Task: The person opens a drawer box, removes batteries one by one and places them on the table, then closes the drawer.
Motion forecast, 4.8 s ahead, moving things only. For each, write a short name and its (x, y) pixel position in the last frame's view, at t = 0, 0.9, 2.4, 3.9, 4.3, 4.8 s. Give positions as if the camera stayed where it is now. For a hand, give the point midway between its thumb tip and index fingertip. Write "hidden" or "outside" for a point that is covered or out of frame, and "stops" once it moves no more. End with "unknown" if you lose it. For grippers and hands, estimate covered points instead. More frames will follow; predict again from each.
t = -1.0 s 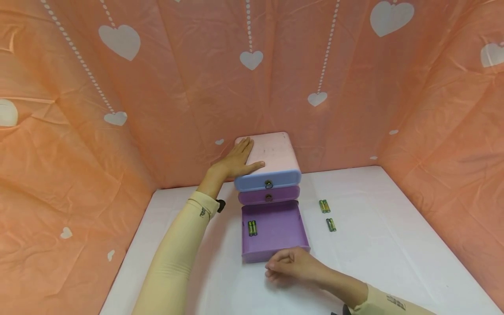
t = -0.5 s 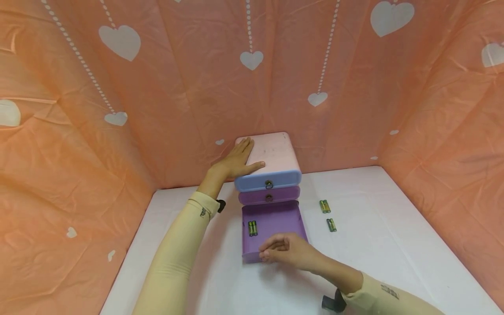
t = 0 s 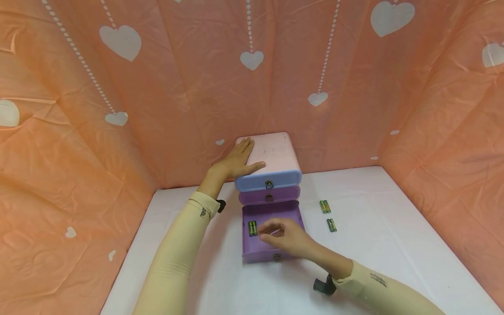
right hand: (256, 236) (251, 226) stops

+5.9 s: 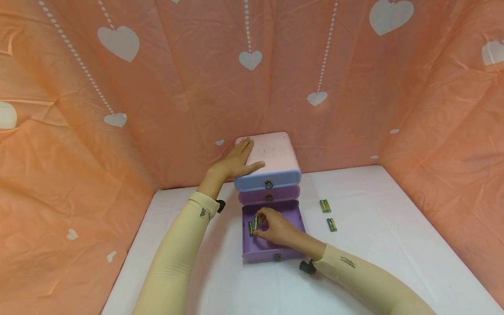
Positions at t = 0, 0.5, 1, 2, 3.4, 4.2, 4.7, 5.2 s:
green and yellow battery: (256, 224) (260, 225) (270, 224) (295, 223) (332, 239) (336, 245) stops
right hand: (252, 226) (257, 227) (266, 226) (292, 226) (328, 241) (333, 248) stops

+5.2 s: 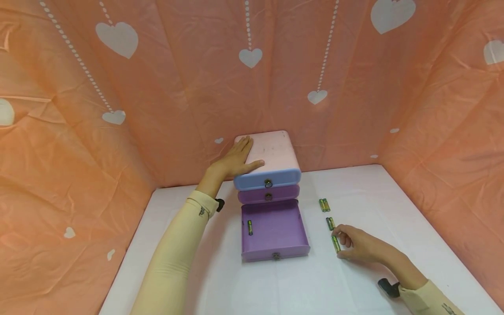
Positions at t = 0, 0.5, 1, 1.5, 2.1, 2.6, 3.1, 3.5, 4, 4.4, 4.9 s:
right hand: (332, 247) (331, 246) (320, 233) (302, 224) (281, 225) (267, 224) (256, 225) (250, 225) (247, 226) stops

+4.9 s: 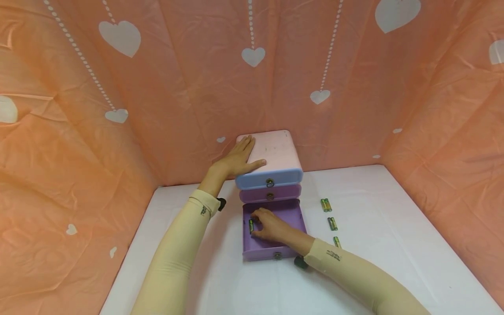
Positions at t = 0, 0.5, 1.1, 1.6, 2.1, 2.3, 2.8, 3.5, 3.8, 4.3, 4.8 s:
green and yellow battery: (251, 227) (251, 226) (252, 229) (252, 229) (252, 226) (253, 226) (259, 224) (276, 220) (286, 219) (304, 223) (323, 225)
right hand: (249, 227) (248, 228) (249, 231) (249, 230) (249, 228) (250, 228) (256, 226) (273, 222) (283, 222) (301, 225) (320, 228)

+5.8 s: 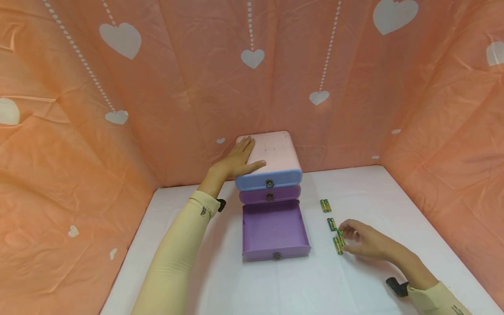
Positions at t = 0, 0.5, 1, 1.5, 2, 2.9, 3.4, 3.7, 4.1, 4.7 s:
right hand: (338, 240) (339, 246) (338, 247) (338, 247) (338, 247) (325, 238) (313, 241) (307, 244) (298, 254) (287, 267)

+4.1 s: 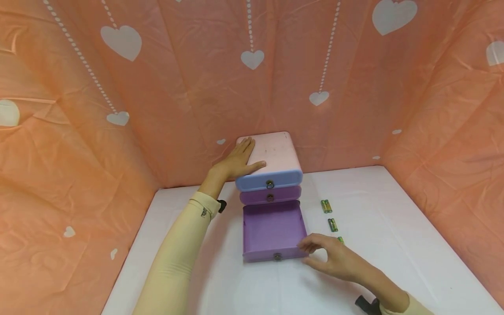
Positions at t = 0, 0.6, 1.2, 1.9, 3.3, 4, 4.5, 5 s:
right hand: (299, 255) (288, 267) (283, 269) (280, 269) (278, 265) (274, 264) (273, 265) unknown

